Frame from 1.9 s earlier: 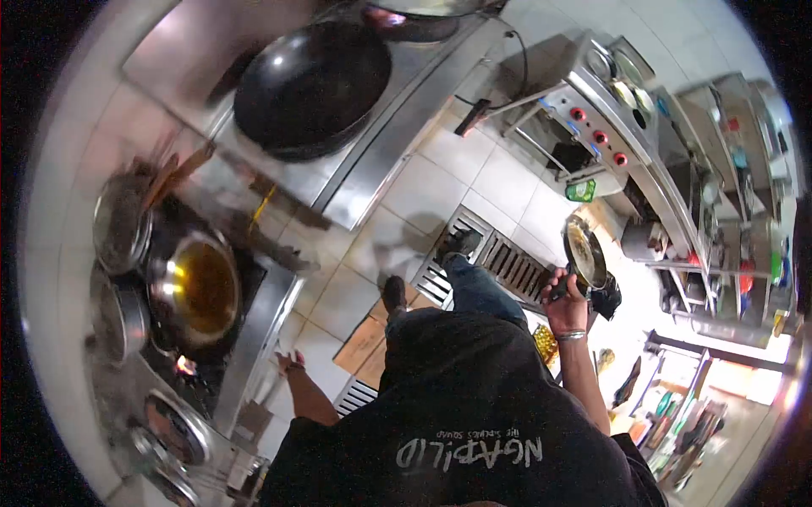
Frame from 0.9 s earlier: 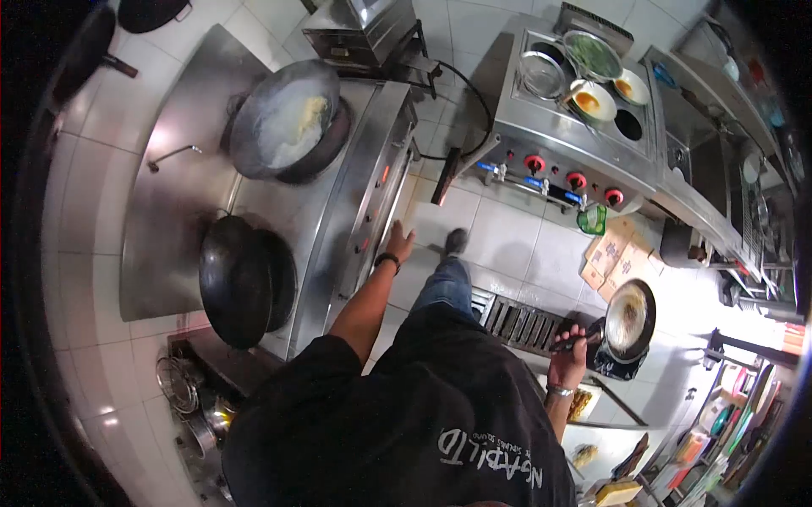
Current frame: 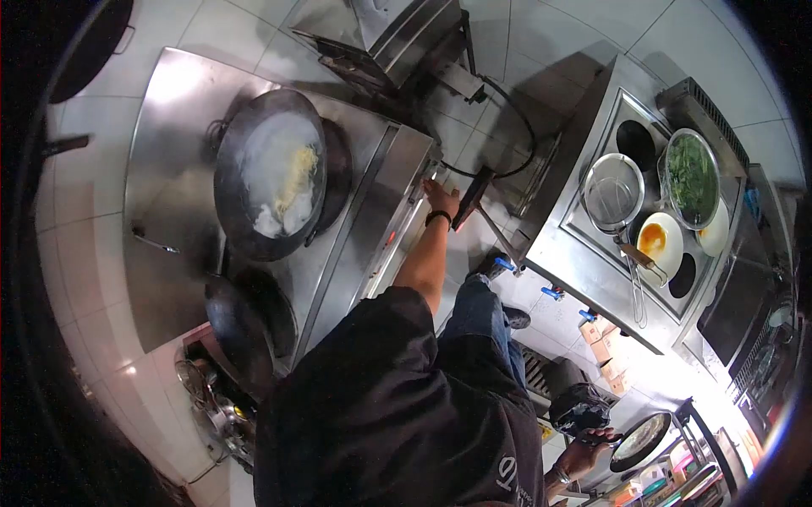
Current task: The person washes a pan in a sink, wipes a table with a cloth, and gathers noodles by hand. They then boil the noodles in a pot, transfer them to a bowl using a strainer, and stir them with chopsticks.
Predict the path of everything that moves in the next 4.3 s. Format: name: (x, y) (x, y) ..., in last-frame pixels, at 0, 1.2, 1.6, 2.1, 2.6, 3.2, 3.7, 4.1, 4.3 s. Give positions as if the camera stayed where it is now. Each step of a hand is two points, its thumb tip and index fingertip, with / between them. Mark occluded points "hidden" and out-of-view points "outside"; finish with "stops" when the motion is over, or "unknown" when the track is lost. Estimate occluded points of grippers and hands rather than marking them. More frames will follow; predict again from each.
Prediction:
small black frying pan: (641, 441) (632, 449) (630, 460) (627, 484) (626, 502) (648, 490) (715, 455) (750, 397) (753, 390)
left hand: (459, 184)/(430, 175) (444, 195)/(443, 174) (450, 201)/(454, 189) (505, 313)/(499, 297) (584, 348)/(584, 329) (648, 387)/(650, 374) (686, 359)/(684, 355) (721, 384)/(720, 374) (724, 397)/(728, 388)
right hand: (607, 443)/(612, 427) (601, 450)/(603, 440) (600, 459)/(602, 450) (602, 477)/(604, 470) (604, 495)/(607, 489) (627, 487)/(630, 481) (690, 463)/(693, 458) (722, 429)/(723, 422) (729, 425)/(726, 417)

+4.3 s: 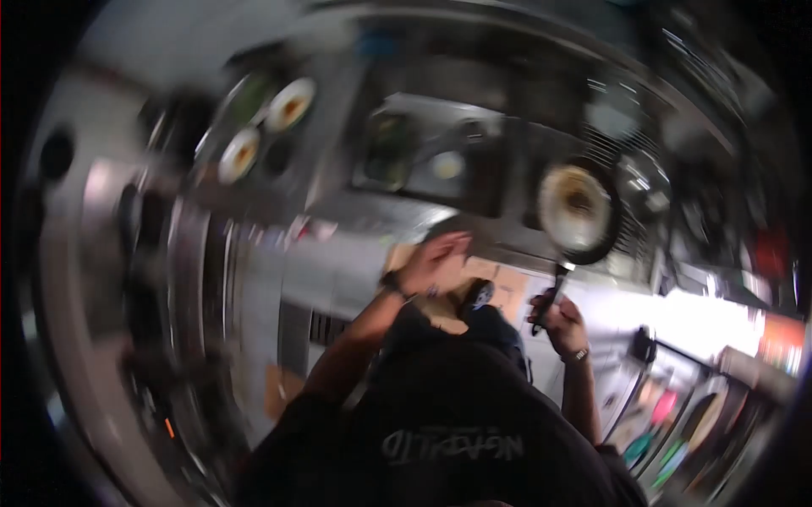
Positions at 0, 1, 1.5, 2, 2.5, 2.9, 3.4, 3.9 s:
small black frying pan: (579, 210) (370, 203) (326, 230) (430, 167) (435, 135) (483, 93) (486, 90) (494, 113)
metal faucet spout: hidden hidden (527, 75) (527, 75) (527, 75) (491, 47) (509, 70) (509, 70)
left hand: (457, 248)/(467, 232) (408, 287)/(417, 281) (345, 310)/(354, 307) (442, 231)/(445, 240) (444, 196)/(454, 201) (485, 144)/(492, 154) (486, 139)/(491, 151) (488, 169)/(493, 164)
right hand: (554, 304)/(542, 294) (469, 280)/(461, 262) (568, 56)/(574, 58) (554, 58)/(557, 65) (548, 57)/(555, 53) (492, 37)/(502, 35) (436, 95)/(436, 85) (394, 135)/(391, 128)

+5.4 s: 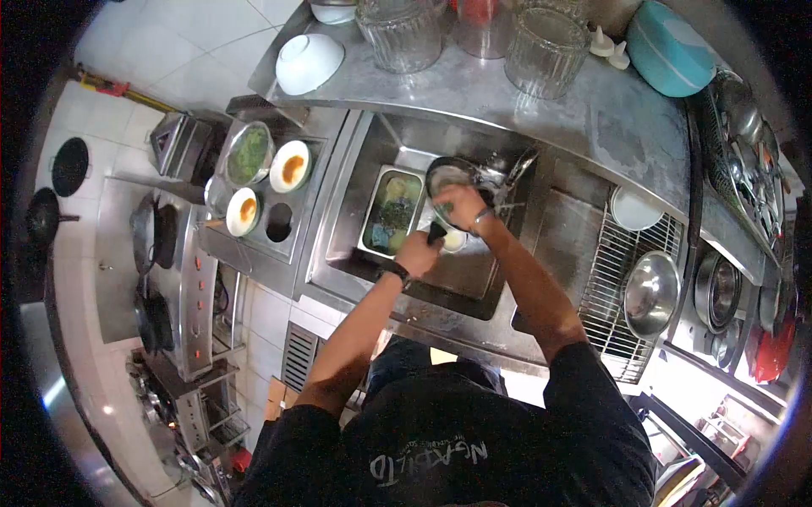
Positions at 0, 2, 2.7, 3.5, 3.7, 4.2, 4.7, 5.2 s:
small black frying pan: (454, 188) (363, 213) (476, 213) (495, 212) (495, 213) (460, 216) (420, 293) (331, 312)
left hand: (444, 235)/(434, 250) (342, 268)/(331, 274) (452, 266)/(434, 269) (478, 266)/(471, 280) (475, 270)/(471, 284) (449, 282)/(441, 276) (403, 317)/(382, 305) outside
right hand: (451, 207)/(438, 200) (461, 181)/(460, 180) (485, 193)/(484, 185) (519, 155)/(503, 153) (573, 142)/(575, 134) (572, 136)/(576, 129) (421, 282)/(412, 283) (361, 278)/(381, 294)

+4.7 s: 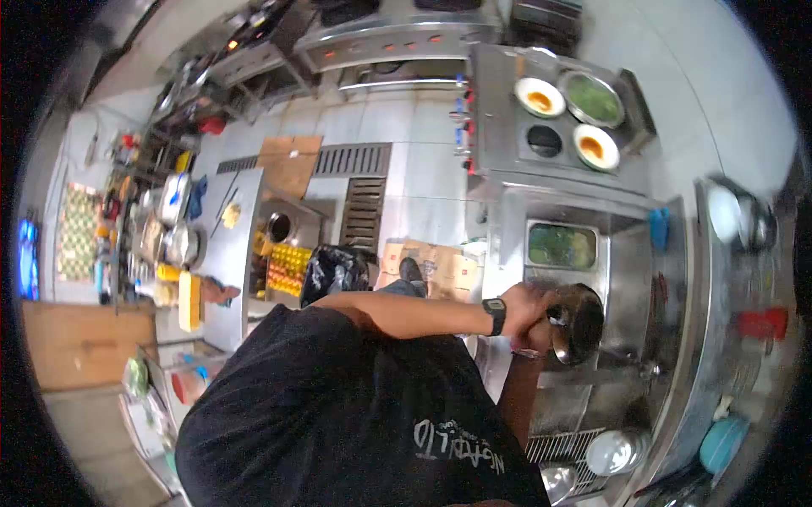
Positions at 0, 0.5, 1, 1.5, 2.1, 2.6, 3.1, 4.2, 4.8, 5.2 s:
small black frying pan: (574, 324) (549, 250) (431, 82) (345, 3) (374, 36) (325, 77) (262, 93) (276, 81) hidden hidden
left hand: (545, 313)/(546, 288) (222, 197)/(228, 191) (162, 138)/(175, 132) (187, 81)/(198, 78) (255, 84)/(259, 88) (276, 156)/(288, 148) (256, 141)/(269, 142) (244, 93)/(256, 92) (245, 148)/(253, 153) (238, 192)/(240, 195)
right hand: (544, 303)/(536, 293) (550, 254)/(538, 275) (442, 98)/(439, 116) (348, 48)/(355, 59) (392, 65)/(404, 66) (335, 76)/(341, 77) (275, 88)/(278, 92) (283, 107)/(288, 106) (223, 136)/(223, 141) (224, 161)/(222, 167)

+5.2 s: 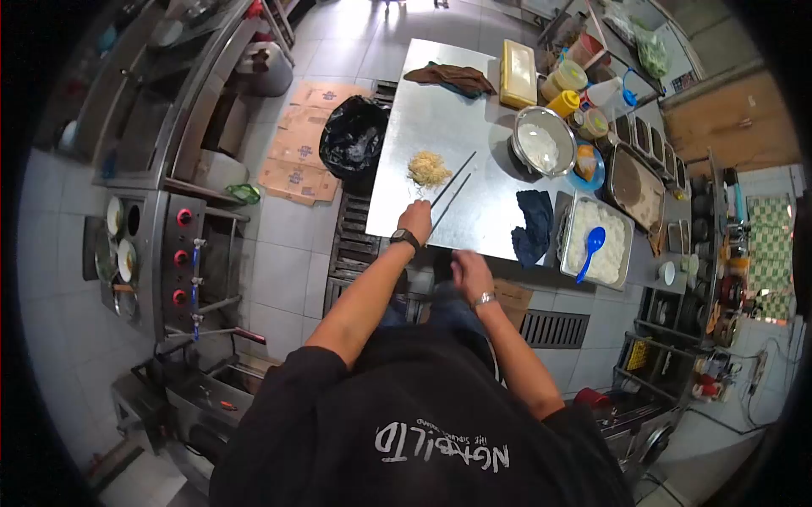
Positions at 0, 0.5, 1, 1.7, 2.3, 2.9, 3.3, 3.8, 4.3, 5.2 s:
pair of long dark chopsticks: (452, 190) (462, 202) (453, 226) (357, 428) (355, 425) (387, 432) (386, 424) (397, 427) (397, 420) (398, 419)
dark blue cloth: (533, 227) (530, 221) (483, 224) (410, 234) (493, 225) stops
bunch of raw yellow noodles: (429, 169) (429, 169) (429, 169) (429, 169) (424, 167) (446, 159) (439, 163) (441, 165) (439, 166) (449, 165)
left hand: (427, 210)/(426, 207) (442, 225)/(440, 221) (427, 250)/(424, 244) (370, 428)/(360, 426) (362, 427)/(373, 424) (394, 434)/(406, 431) (385, 423)/(397, 420) (402, 431)/(413, 430) (398, 423)/(406, 422) (398, 423)/(410, 421)
right hand: (455, 265)/(454, 252) (524, 230)/(535, 209) (486, 243)/(480, 224) (428, 232)/(411, 221) (427, 168)/(415, 157) (449, 139)/(449, 126) (437, 139)/(442, 129) (434, 140)/(438, 130) (438, 144)/(447, 134) (455, 122)/(462, 118)

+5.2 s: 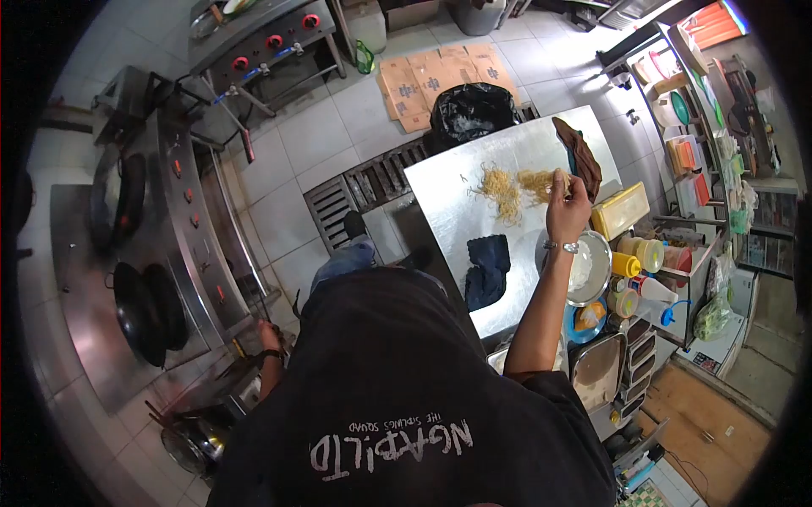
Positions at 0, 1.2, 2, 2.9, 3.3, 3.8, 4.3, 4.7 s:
pair of long dark chopsticks: (265, 311) (271, 310) (271, 305) (278, 304) (280, 304) (283, 306) (286, 309) (266, 265)
bunch of raw yellow noodles: (514, 191) (518, 196) (519, 197) (538, 201) (524, 199) (502, 191) stops
left hand: (261, 314)/(270, 323) (269, 321)/(279, 331) (270, 316)/(275, 326) (294, 262)/(297, 274) (269, 297)/(274, 308) (269, 321)/(273, 332) (280, 310)/(283, 324) (276, 279)/(285, 291)
right hand: (553, 172)/(559, 177) (543, 179)/(551, 180) (556, 180)/(559, 180) (562, 179)/(563, 172) (558, 188)/(569, 165) (492, 188)/(495, 180) (545, 179)/(559, 168) (428, 296)/(429, 275)

